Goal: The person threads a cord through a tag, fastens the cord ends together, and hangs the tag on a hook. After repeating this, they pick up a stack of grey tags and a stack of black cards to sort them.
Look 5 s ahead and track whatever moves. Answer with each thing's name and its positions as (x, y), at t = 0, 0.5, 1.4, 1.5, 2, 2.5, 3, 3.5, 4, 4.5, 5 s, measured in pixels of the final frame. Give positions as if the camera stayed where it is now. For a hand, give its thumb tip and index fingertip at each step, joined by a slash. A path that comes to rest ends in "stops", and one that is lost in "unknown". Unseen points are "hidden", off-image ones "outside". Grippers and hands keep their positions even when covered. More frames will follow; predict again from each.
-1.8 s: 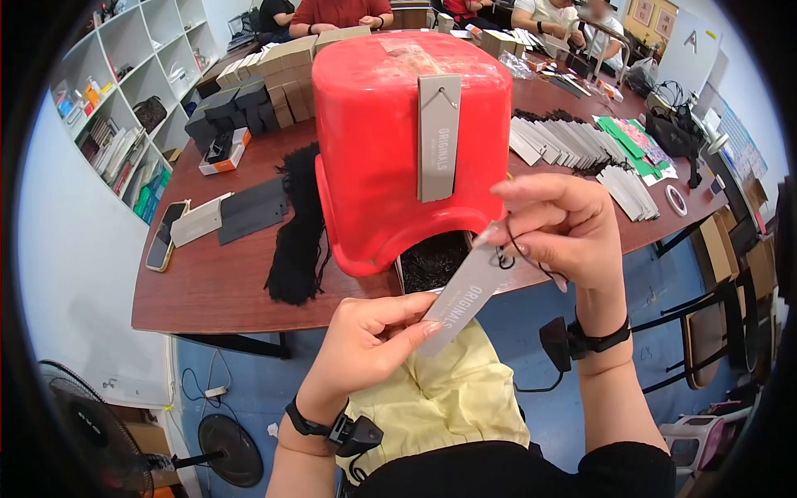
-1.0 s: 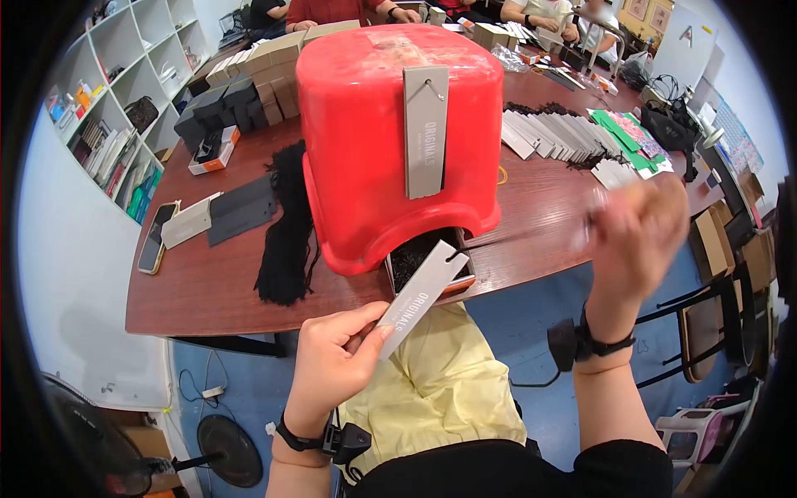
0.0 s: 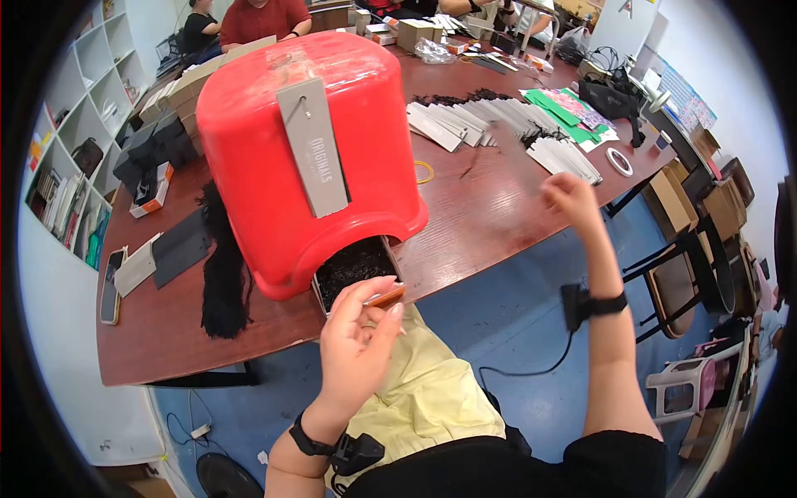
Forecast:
grey ORIGINALS tag: (517, 159) (561, 160) (534, 163) (531, 177) stops
black cord: hidden hidden hidden hidden hidden (219, 300) (236, 282) (249, 312) (271, 321) (268, 300) (276, 299)
bundle of black cords: (224, 264) (224, 264) (222, 243) (221, 241) (217, 245) (215, 248) (223, 261) stops
left hand: (395, 309)/(388, 277) (237, 323)/(233, 306) (240, 298)/(240, 292) (237, 296)/(235, 292) (222, 299)/(224, 296) (213, 303)/(216, 297) (139, 292)/(143, 287) (206, 323)/(194, 291) (329, 362)/(333, 351) (327, 297)/(331, 287) (338, 291)/(337, 286)
right hand: (544, 187)/(544, 188) (580, 170)/(581, 173) (546, 177)/(544, 170) (538, 181)/(536, 174) (333, 330)/(328, 322) (220, 295)/(226, 296) (283, 289)/(285, 291) (302, 346)/(297, 337) (358, 284)/(357, 269) (364, 262)/(358, 250) (359, 259)/(356, 252)

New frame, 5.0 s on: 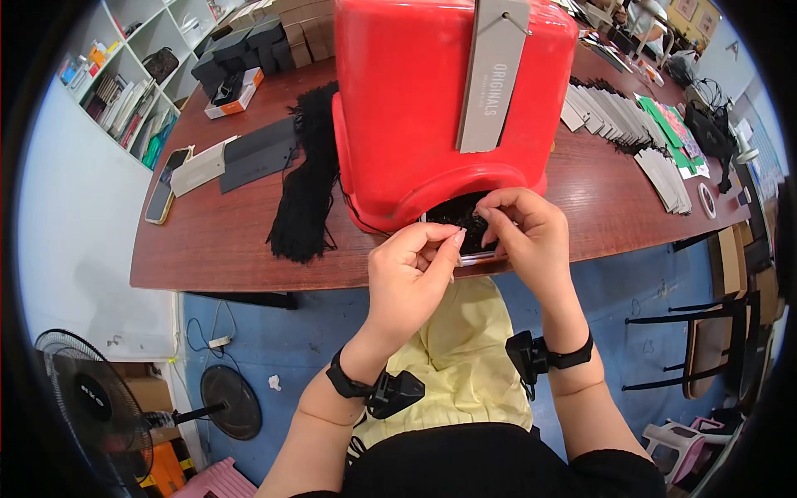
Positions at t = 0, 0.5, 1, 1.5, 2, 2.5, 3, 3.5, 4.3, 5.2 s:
black cord: (380, 232) (382, 233) (380, 233) (457, 235) (461, 344) (414, 318) (448, 330) (468, 303) (470, 293) (474, 301)
left hand: (457, 240)/(456, 234) (460, 242)/(463, 240) (455, 240)/(460, 237) (450, 244)/(454, 233) (442, 400)/(452, 397) (388, 280)/(404, 280) (435, 343)/(453, 335) (449, 313)/(468, 305) (454, 299)/(460, 277) (478, 300)/(489, 289)
right hand: (486, 211)/(485, 203) (494, 209)/(496, 206) (491, 212)/(497, 209) (476, 239)/(481, 235) (464, 283)/(439, 293) (438, 366)/(429, 364) (482, 310)/(471, 296) (485, 303)/(477, 289) (500, 290)/(489, 283) (491, 286)/(477, 288)

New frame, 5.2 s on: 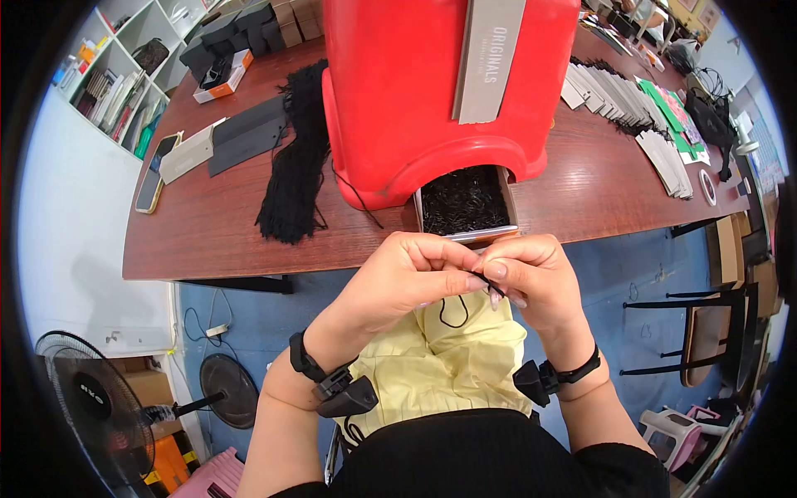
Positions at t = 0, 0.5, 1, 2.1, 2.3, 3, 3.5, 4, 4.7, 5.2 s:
black cord: (473, 281) (477, 272) (456, 274) (474, 268) (486, 271) (480, 263) (466, 253) (479, 267) (477, 289) hidden
left hand: (478, 280)/(490, 268) (466, 277)/(474, 266) (463, 274)/(466, 261) (458, 265)/(472, 252) (464, 272)/(477, 259) (461, 266)/(466, 248) (438, 252)/(438, 240) (450, 257)/(453, 247) (445, 295)/(448, 282) (506, 267)/(510, 252)
right hand: (492, 265)/(477, 267) (502, 266)/(491, 244) (475, 263)/(483, 254) (490, 274)/(491, 246) (497, 240)/(487, 220) (484, 265)/(479, 255) (496, 267)/(499, 266) (533, 271)/(528, 243) (516, 296)/(510, 300) (512, 286)/(489, 238)

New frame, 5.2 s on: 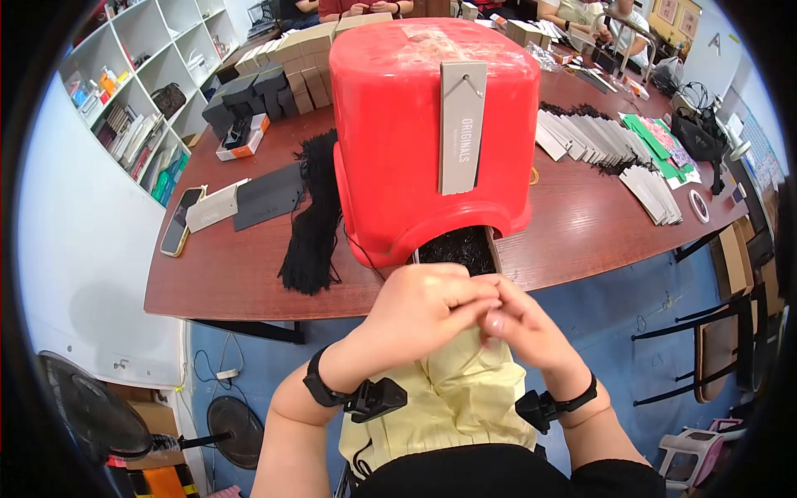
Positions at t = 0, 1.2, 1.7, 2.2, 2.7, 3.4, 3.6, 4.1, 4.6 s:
grey ORIGINALS tag: (463, 127) (473, 129) (471, 129) (477, 137) (467, 138) (473, 145) (467, 142) (491, 176) (477, 213)
black cord: hidden (513, 168) (511, 168) (525, 189) (526, 148) (512, 138) (509, 143) (501, 129) (517, 145)
left hand: (482, 307)/(486, 296) (452, 193)/(445, 174) (457, 196)/(450, 176) (473, 177)/(454, 166) (470, 154)/(456, 175) (460, 180)/(449, 139) (450, 177)/(445, 137) (456, 211)/(466, 174) (449, 244)/(456, 198)
right hand: (487, 322)/(471, 286) (495, 177)/(501, 175) (492, 177)/(497, 171) (502, 187)/(509, 184) (544, 140)/(520, 134) (539, 130)/(514, 145) (532, 105)/(508, 122) (514, 107)/(495, 120) (562, 80)/(550, 94)

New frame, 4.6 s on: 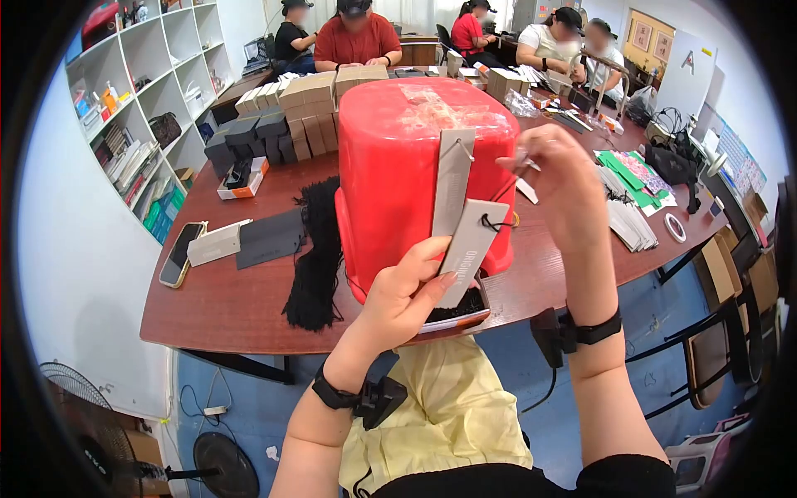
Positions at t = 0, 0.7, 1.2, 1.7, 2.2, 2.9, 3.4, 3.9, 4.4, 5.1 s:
grey ORIGINALS tag: (470, 253) (473, 298) (476, 320) (466, 339) (493, 340) (610, 221) (612, 221) (595, 239) stops
black cord: (501, 195) (545, 226) (520, 292) (530, 256) (511, 277) (574, 214) (582, 210) hidden hidden hidden
black cord: (363, 291) (363, 291) (363, 291) (363, 291) (363, 291) (363, 291) (363, 291) (383, 323) (411, 362) (402, 399)
left hand: (446, 280)/(451, 241) (452, 320)/(462, 285) (458, 344)/(468, 311) (442, 361)/(448, 333) (480, 368)/(488, 341) (478, 343)/(465, 305) (319, 306)/(321, 293) (366, 305)/(370, 294) (458, 411)/(459, 404) (461, 469)/(464, 466)
right hand: (536, 143)/(526, 155) (618, 198)/(607, 211) (512, 318)/(503, 261) (587, 196)/(592, 193) (555, 220)/(560, 218) (623, 219)/(622, 212) (619, 225)/(623, 213) (569, 245)/(568, 231) (451, 350)/(416, 374) (404, 352)/(374, 368)

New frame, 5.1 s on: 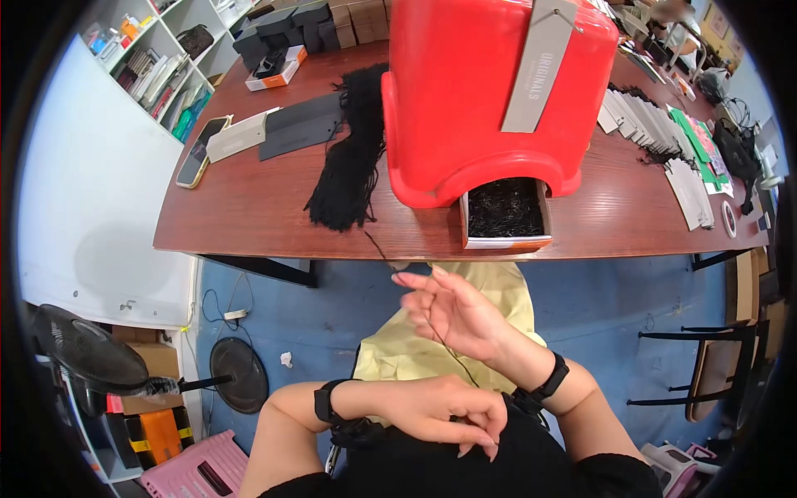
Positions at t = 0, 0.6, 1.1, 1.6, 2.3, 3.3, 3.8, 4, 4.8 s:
black cord: (433, 331) (471, 265) (493, 259) (482, 275) (483, 278) (471, 259) (493, 246) (495, 248) (503, 222)
left hand: (484, 433)/(487, 429) (451, 271)/(452, 272) (471, 267)/(481, 256) (477, 265)/(497, 261) (481, 258)/(501, 257) (473, 249)/(482, 239) (502, 231)/(507, 232) (504, 227)/(513, 227) (499, 222)/(507, 218)
right hand: (445, 272)/(405, 286) (498, 260)/(500, 247) (517, 259)/(528, 240) (493, 290)/(512, 268) (486, 299)/(504, 278) (520, 204)/(518, 197) (538, 188)/(533, 185) (536, 196)/(533, 191) (528, 227)/(527, 210)

